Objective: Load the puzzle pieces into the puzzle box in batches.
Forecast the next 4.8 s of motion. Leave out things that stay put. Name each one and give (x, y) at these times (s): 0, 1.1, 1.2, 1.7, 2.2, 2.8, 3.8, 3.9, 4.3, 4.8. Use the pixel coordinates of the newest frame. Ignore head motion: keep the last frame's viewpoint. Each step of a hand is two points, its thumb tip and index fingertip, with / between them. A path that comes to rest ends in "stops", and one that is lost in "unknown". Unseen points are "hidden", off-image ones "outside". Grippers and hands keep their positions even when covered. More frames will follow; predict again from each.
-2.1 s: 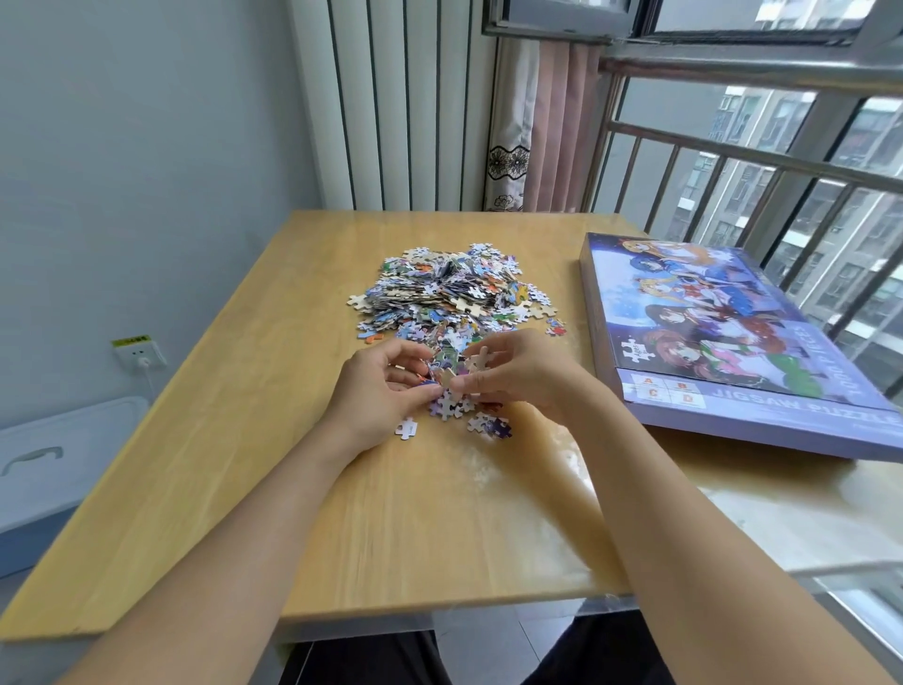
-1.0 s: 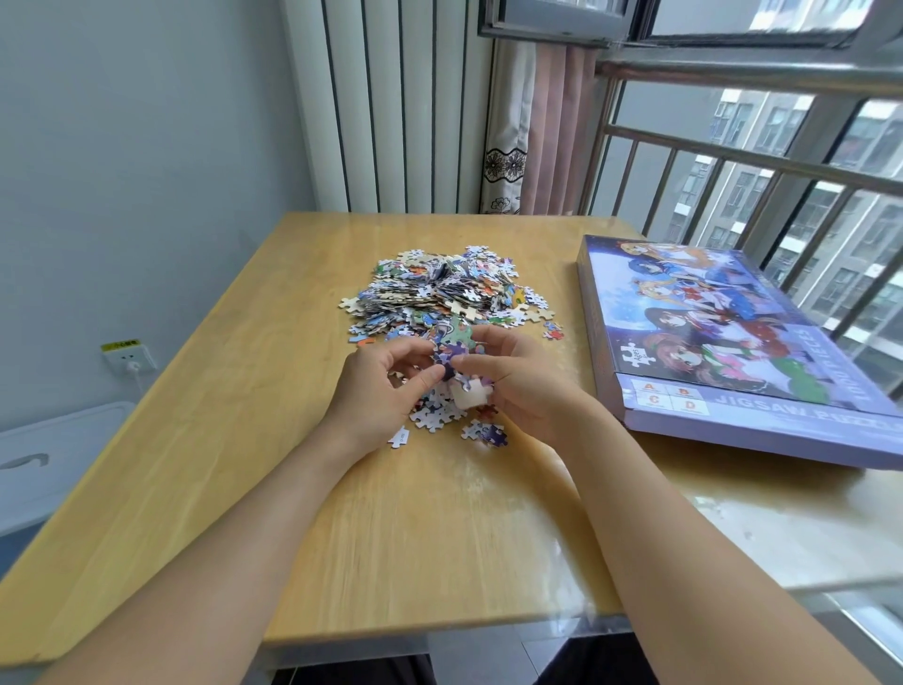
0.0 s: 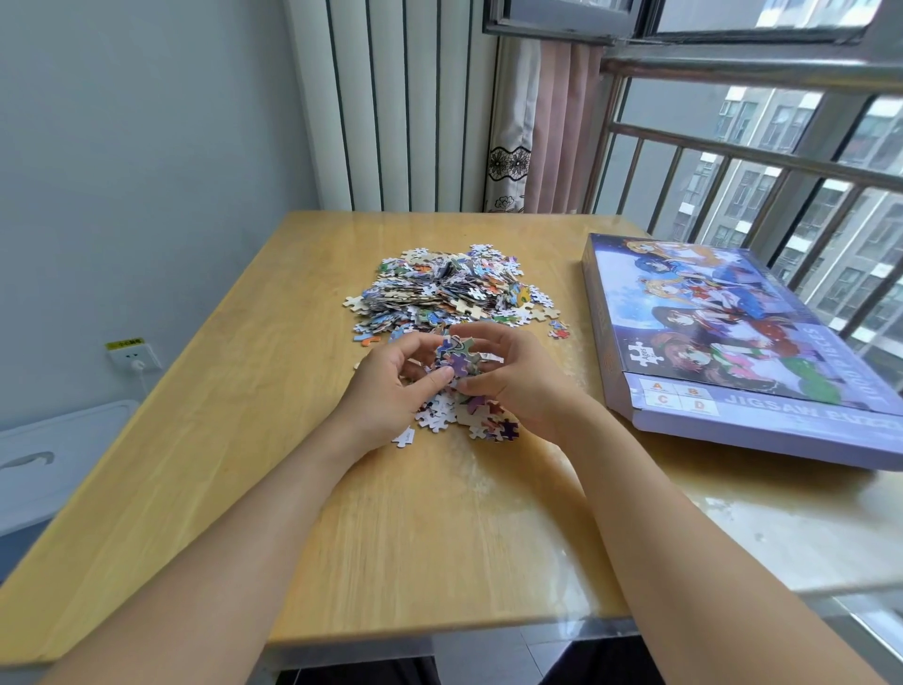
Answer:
purple jigsaw puzzle box: (720, 340) (720, 340) (720, 340) (720, 340) (720, 340) (734, 320) (775, 271) (773, 282) (707, 332) (722, 351)
handful of puzzle pieces: (456, 359) (448, 341) (446, 343) (453, 347) (569, 421) (761, 433) hidden hidden hidden hidden
left hand: (450, 367)/(451, 342) (435, 352)/(438, 337) (435, 351)/(438, 336) (442, 353)/(431, 327) (516, 375)/(524, 345) (658, 334)/(694, 328) (702, 190)/(741, 182) (694, 210)/(732, 199) (642, 354)/(683, 342) (528, 334)/(536, 296)
right hand: (459, 393)/(445, 333) (443, 343)/(460, 313) (440, 346)/(453, 322) (451, 344)/(453, 335) (557, 405)/(548, 403) (752, 410)/(733, 403) (816, 306)/(804, 319) (772, 339)/(748, 307) (728, 420)/(708, 408) (580, 387)/(580, 324)

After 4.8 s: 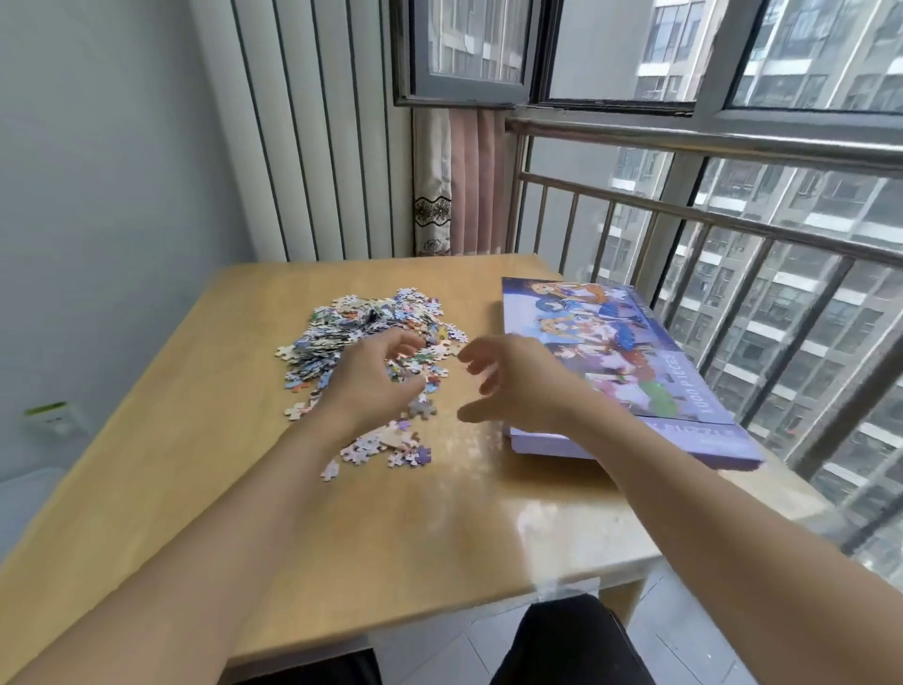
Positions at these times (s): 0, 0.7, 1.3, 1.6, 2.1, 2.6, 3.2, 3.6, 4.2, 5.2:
handful of puzzle pieces: hidden hidden hidden (409, 338) (424, 340) (410, 336) (400, 375) (418, 357) (416, 365) (564, 366)
left hand: (421, 374)/(426, 342) (325, 341)/(300, 332) (320, 340)/(302, 332) (330, 353)/(319, 341) (323, 359)/(315, 347) (372, 318)/(377, 316) (363, 341)/(386, 332) (380, 346)/(387, 339) (405, 371)/(394, 354) (518, 408)/(528, 406)
right hand: (459, 415)/(460, 363) (428, 310)/(436, 318) (383, 348)/(394, 312) (406, 356)/(408, 332) (414, 370)/(415, 332) (396, 340)/(406, 336) (385, 392)/(389, 364) (405, 355)/(411, 347) (407, 357)/(408, 360) (557, 342)/(547, 346)

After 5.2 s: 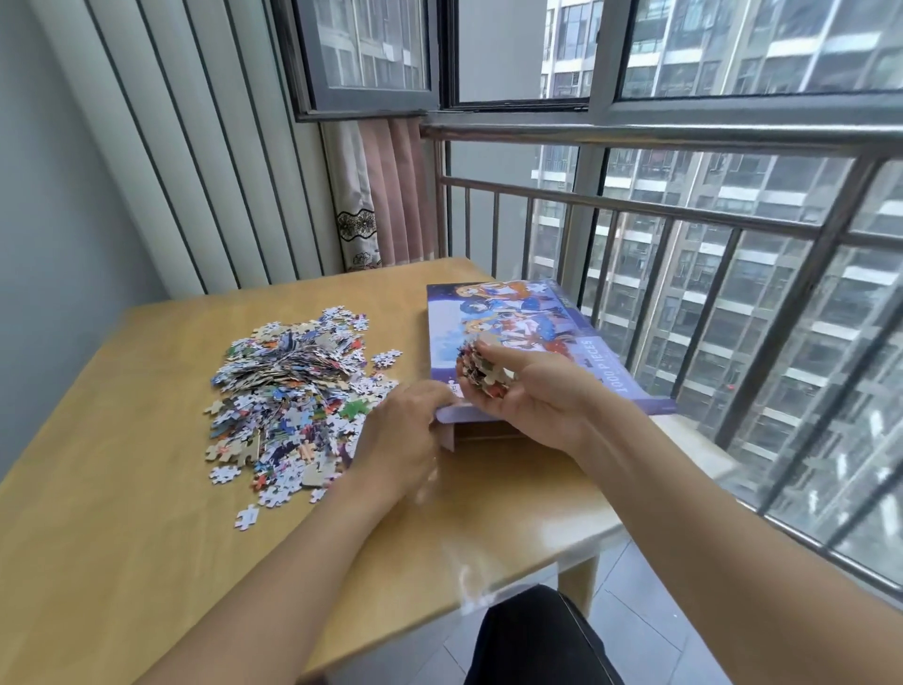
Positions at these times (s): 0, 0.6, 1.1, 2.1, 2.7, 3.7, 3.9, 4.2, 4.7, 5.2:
purple jigsaw puzzle box: (533, 349) (546, 319) (558, 305) (566, 301) (567, 310) (531, 355) stops
handful of puzzle pieces: (483, 370) (549, 351) (559, 315) hidden hidden hidden hidden hidden hidden hidden
handful of puzzle pieces: hidden hidden hidden hidden hidden hidden hidden (301, 359) (311, 353) (326, 381)
left hand: (449, 417)/(460, 413) (459, 283)/(453, 296) (470, 280)/(470, 293) (468, 270)/(475, 277) (453, 287)/(466, 289) (247, 405)/(222, 400) (240, 402)/(230, 387) stops
right hand: (472, 348)/(464, 352) (534, 327)/(523, 338) (572, 315)/(560, 287) (510, 325)/(502, 322) (506, 335)/(484, 330) (300, 415)/(362, 363) (277, 393)/(334, 340) (280, 381)/(305, 341) (312, 364)/(312, 329) (309, 377)/(309, 372)

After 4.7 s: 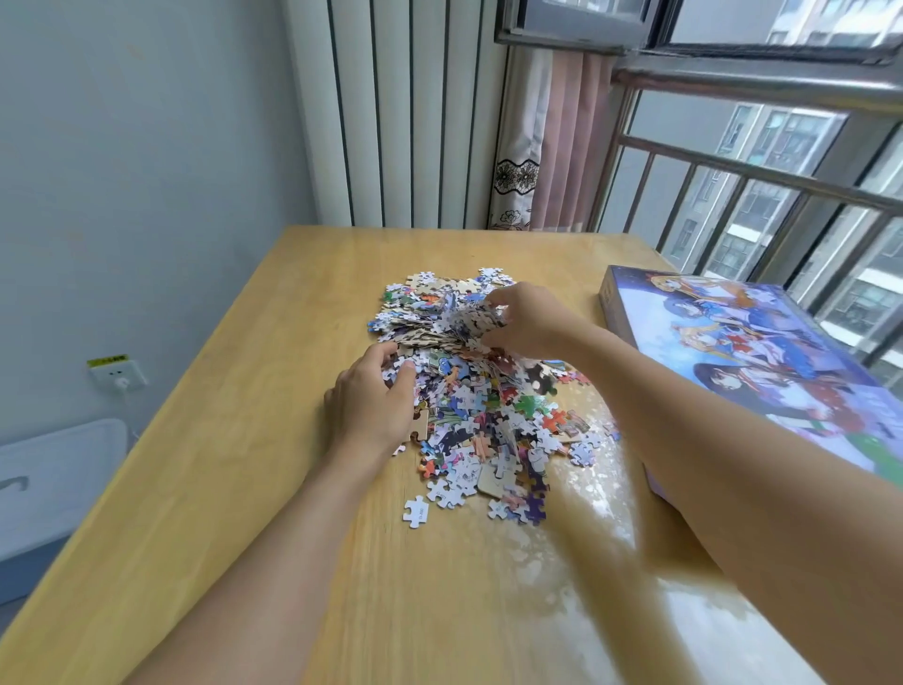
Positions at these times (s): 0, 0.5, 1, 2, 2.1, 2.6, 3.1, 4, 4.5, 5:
purple jigsaw puzzle box: (748, 376) (748, 376) (748, 376) (748, 376) (748, 376) (748, 376) (730, 378) (842, 321) (850, 277) outside
handful of puzzle pieces: (485, 322) (512, 365) (505, 379) (555, 420) (573, 419) (710, 390) (844, 389) (886, 364) hidden hidden
left hand: (405, 355)/(395, 340) (407, 358)/(394, 343) (486, 399)/(479, 356) (484, 387)/(479, 360) (502, 378)/(502, 350) (714, 576)/(690, 433) (714, 405)/(708, 417) (863, 226)/(801, 264) (830, 187)/(762, 248) (883, 201)/(841, 215)
right hand: (488, 337)/(489, 294) (496, 356)/(491, 348) (497, 375)/(496, 353) (537, 407)/(532, 409) (547, 406)/(539, 412) (687, 371)/(682, 378) (815, 373)/(795, 373) (885, 357)/(850, 353) outside outside/(855, 361)

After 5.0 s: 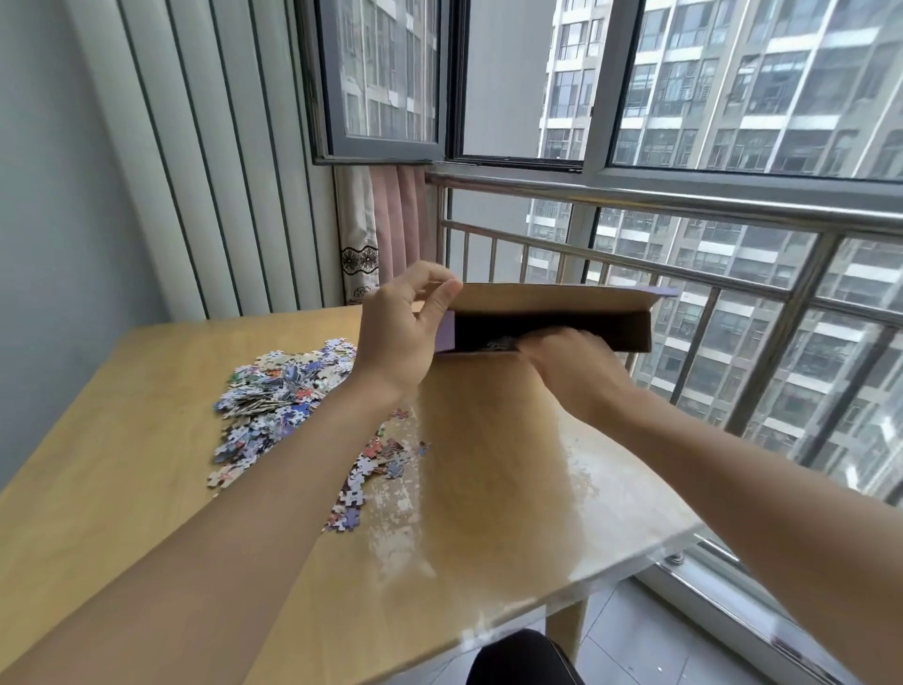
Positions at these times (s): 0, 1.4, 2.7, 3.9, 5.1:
purple jigsaw puzzle box: (545, 316) (519, 384) (497, 404) stops
handful of puzzle pieces: hidden hidden (332, 468) (349, 423) (327, 425)
left hand: (457, 280)/(453, 287) (466, 436)/(469, 428) (261, 444)/(255, 428) (284, 433)/(286, 426) (323, 440)/(302, 413)
right hand: (541, 359)/(521, 364) (476, 462)/(469, 470) (296, 516)/(340, 419) (333, 431)/(341, 424) (322, 402)/(315, 421)

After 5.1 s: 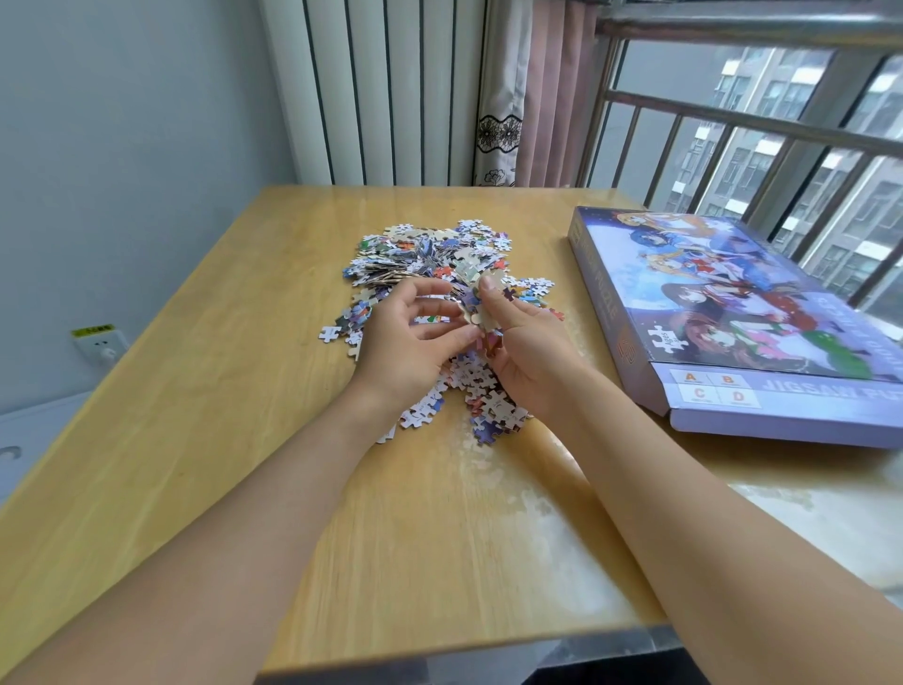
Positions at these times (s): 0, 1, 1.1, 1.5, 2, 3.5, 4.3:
purple jigsaw puzzle box: (722, 319) (722, 319) (722, 319) (722, 319) (722, 319) (852, 235) (879, 190)
handful of puzzle pieces: (481, 311) (477, 322) (477, 322) (477, 320) (483, 322) (894, 284) hidden
left hand: (477, 328)/(453, 291) (454, 317)/(450, 306) (456, 317)/(450, 304) (451, 317)/(447, 300) (449, 300)/(447, 300) (783, 165)/(776, 158) (763, 110)/(775, 99)
right hand: (479, 280)/(464, 305) (492, 280)/(474, 300) (486, 280)/(468, 299) (481, 285)/(464, 296) (481, 299)/(470, 307) (887, 268)/(857, 268) (889, 259)/(856, 268)

